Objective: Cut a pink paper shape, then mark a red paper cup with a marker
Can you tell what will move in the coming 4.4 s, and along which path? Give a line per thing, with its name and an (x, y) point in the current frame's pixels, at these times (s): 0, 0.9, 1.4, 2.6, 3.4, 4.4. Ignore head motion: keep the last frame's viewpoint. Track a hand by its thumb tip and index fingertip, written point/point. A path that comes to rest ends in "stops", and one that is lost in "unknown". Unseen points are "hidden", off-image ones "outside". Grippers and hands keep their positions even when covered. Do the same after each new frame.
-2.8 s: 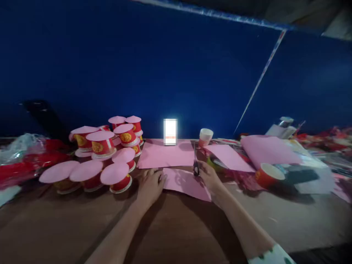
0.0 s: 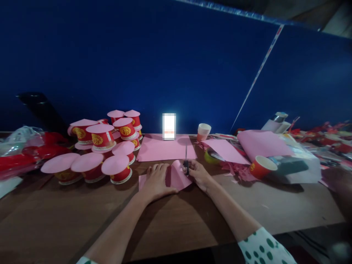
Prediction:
black-handled scissors: (186, 163) (204, 152) (208, 149) (192, 171) (191, 169) (190, 168)
pink paper with a drawn circle: (172, 178) (178, 174) (178, 163) (166, 141) hidden (175, 151)
left hand: (178, 191)/(171, 167) (161, 159)/(163, 159) (164, 164)/(164, 158) (156, 149)/(153, 148) unknown
right hand: (183, 169)/(184, 162) (198, 163)/(200, 153) (200, 159)/(203, 150) (190, 180)/(189, 174) (187, 174)/(185, 170) (186, 173)/(186, 172)

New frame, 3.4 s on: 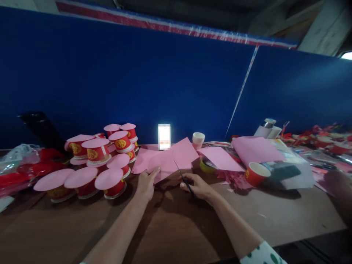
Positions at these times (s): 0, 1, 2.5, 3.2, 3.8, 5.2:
black-handled scissors: (184, 180) (184, 179) (185, 177) (184, 177) (187, 175) (193, 173)
pink paper with a drawn circle: hidden (169, 162) (169, 166) (167, 168) (169, 171) (165, 170)
right hand: (181, 185)/(179, 181) (180, 184)/(180, 183) (181, 184)/(181, 183) (180, 182)/(180, 182) (183, 179)/(185, 185) (186, 174)/(194, 172)

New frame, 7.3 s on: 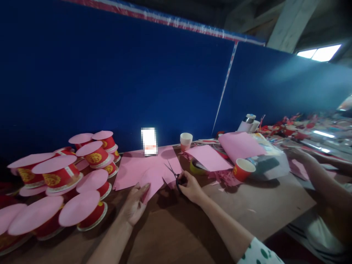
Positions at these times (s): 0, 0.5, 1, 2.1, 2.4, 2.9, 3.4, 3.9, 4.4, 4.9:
black-handled scissors: (176, 176) (175, 180) (179, 177) (169, 186) (165, 188) (165, 190) stops
right hand: (176, 184)/(179, 181) (173, 186)/(176, 178) (176, 180)/(176, 172) (165, 195)/(166, 185) (164, 197)/(161, 188) (162, 200)/(159, 191) (162, 200)/(160, 191) (162, 199)/(161, 192) stops

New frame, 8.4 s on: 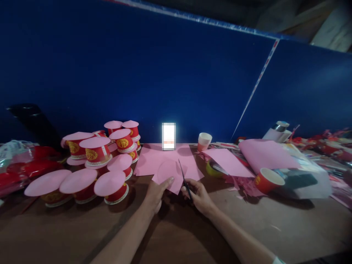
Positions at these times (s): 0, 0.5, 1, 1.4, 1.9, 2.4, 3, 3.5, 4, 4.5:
left hand: (174, 177)/(169, 168) (174, 177)/(170, 169) (173, 177)/(169, 168) (173, 177)/(170, 171) (174, 177)/(171, 171) (173, 177)/(171, 172) (172, 176)/(172, 177) stops

